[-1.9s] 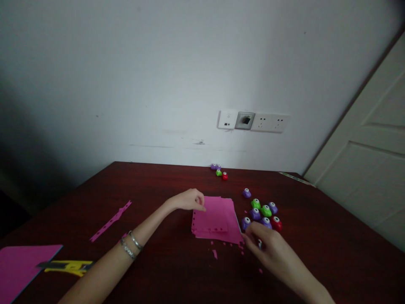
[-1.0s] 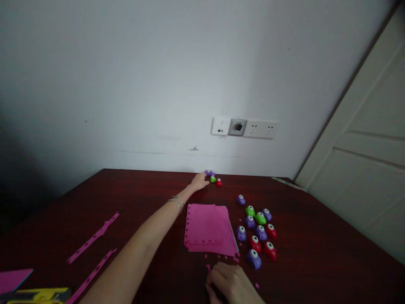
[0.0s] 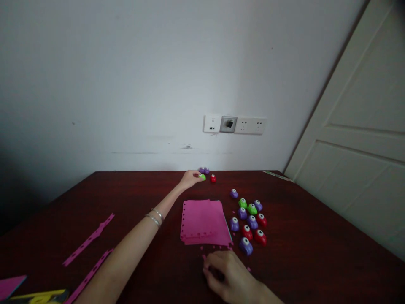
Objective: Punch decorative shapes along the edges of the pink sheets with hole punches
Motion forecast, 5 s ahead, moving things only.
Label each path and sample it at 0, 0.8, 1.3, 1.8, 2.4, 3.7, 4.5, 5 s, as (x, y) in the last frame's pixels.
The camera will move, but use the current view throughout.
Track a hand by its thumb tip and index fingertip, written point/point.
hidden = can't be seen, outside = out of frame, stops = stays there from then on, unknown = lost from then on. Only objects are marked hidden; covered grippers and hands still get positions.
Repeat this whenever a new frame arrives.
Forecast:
pink sheet with punched edges: (198, 218) (198, 218) (198, 218) (197, 218) (198, 223) (211, 196) (215, 189) (202, 188)
green hole punch: (202, 177) (199, 224) (205, 228) (212, 216) (211, 218) (223, 206) (224, 207) (207, 219)
left hand: (204, 179)/(203, 178) (200, 228)/(207, 220) (203, 227)/(211, 216) (185, 204)/(184, 205) (191, 207)/(192, 202) (194, 189)/(200, 194) (208, 202)/(208, 207) (199, 194)/(199, 199)
right hand: (209, 273)/(206, 277) (211, 218)/(210, 226) (206, 224)/(209, 230) (214, 217)/(215, 220) (212, 219)/(213, 222) (225, 209)/(225, 206) (223, 211)/(226, 207) (209, 224)/(210, 220)

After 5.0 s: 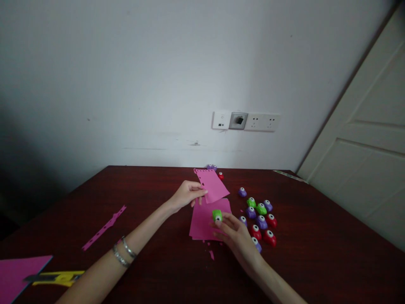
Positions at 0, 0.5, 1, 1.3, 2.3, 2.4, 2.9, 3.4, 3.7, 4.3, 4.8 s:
pink sheet with punched edges: (212, 186) (209, 204) (212, 192) (218, 188) (225, 191) stops
left hand: (207, 191)/(207, 196) (198, 200)/(197, 202) (199, 189)/(198, 192) (204, 188)/(203, 191) (210, 193)/(209, 195) (210, 193)/(209, 194) (211, 194)/(209, 195) (212, 195)/(211, 197) stops

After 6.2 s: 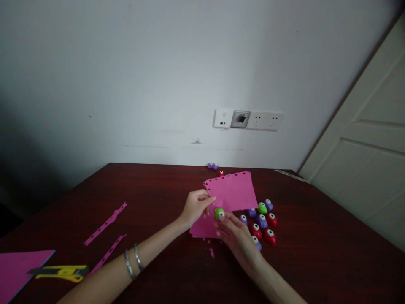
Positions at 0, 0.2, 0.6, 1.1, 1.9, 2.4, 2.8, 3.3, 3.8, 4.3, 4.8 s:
pink sheet with punched edges: (232, 193) (232, 193) (232, 193) (222, 202) (219, 208) (221, 208) (220, 209) (221, 209) (219, 209) stops
green hole punch: (219, 214) (219, 215) (219, 215) (216, 222) (214, 226) (215, 226) (210, 226) (213, 225) (210, 225) (209, 225) (206, 227)
left hand: (216, 198)/(213, 202) (216, 198)/(213, 203) (216, 199)/(214, 202) (213, 211)/(211, 213) (209, 215)/(201, 223) (207, 207)/(213, 203) (202, 205)/(214, 203) (207, 209)/(214, 203) (204, 205)/(213, 199) (199, 199)/(201, 190) (201, 203)/(208, 196)
right hand: (221, 217)/(222, 215) (221, 217)/(222, 216) (221, 217)/(220, 216) (213, 219)/(214, 227) (214, 232)/(221, 237) (220, 234)/(218, 231) (214, 234)/(214, 230) (217, 231)/(214, 225) (216, 231)/(211, 223) (214, 233)/(211, 224) (210, 235)/(206, 225)

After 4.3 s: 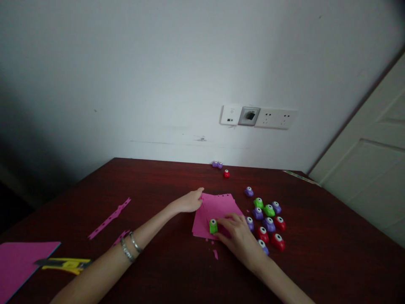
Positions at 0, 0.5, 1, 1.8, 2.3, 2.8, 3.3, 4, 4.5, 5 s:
left hand: (204, 199)/(205, 189) (206, 202)/(213, 196) (209, 216)/(209, 200) (209, 217)/(209, 200) (208, 201)/(205, 205) (220, 222)/(210, 228) (219, 223)/(210, 226) (221, 226)/(206, 227) (204, 202)/(209, 196) (206, 218)/(214, 208)
right hand: (218, 234)/(215, 224) (214, 236)/(210, 225) (216, 235)/(211, 227) (216, 236)/(212, 225) (212, 220)/(215, 220) (208, 221)/(212, 223) (210, 221)/(207, 227) (208, 220)/(208, 226) (210, 217)/(214, 221) (207, 230)/(214, 234)

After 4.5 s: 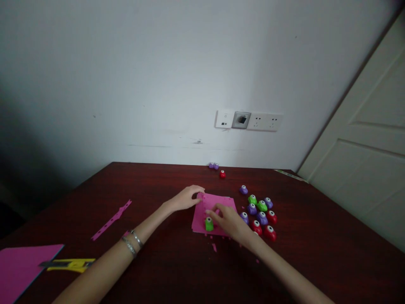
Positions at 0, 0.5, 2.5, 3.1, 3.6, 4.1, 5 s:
green hole punch: (209, 224) (209, 223) hidden (279, 241) stops
red hole punch: (222, 174) (222, 174) (222, 174) (222, 174) (223, 173) (220, 183) (212, 221)
left hand: (202, 200)/(207, 195) (205, 215)/(211, 205) (201, 196)/(198, 187) (220, 178)/(217, 173) (225, 177)/(220, 174) unknown
right hand: (208, 213)/(211, 217) (206, 225)/(212, 230) (260, 236)/(269, 248) (229, 262)/(236, 273) (226, 268)/(232, 275) (226, 251)/(232, 264) (216, 223)/(211, 226)

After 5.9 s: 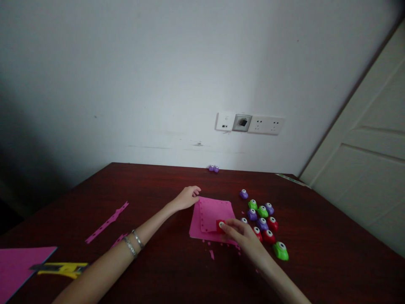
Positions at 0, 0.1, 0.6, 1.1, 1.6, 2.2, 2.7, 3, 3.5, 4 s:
pink sheet with punched edges: (217, 215) (217, 215) (217, 215) (218, 216) (216, 209) (217, 201) (217, 200) (217, 200) (219, 200) (221, 198)
left hand: (198, 198)/(201, 192) (198, 198)/(202, 193) (198, 199)/(204, 196) (205, 203)/(206, 194) (206, 200)/(206, 200) (204, 192)/(203, 192) (204, 191)/(204, 191) (205, 192)/(204, 191) (206, 192)/(206, 190) (208, 190)/(207, 188)

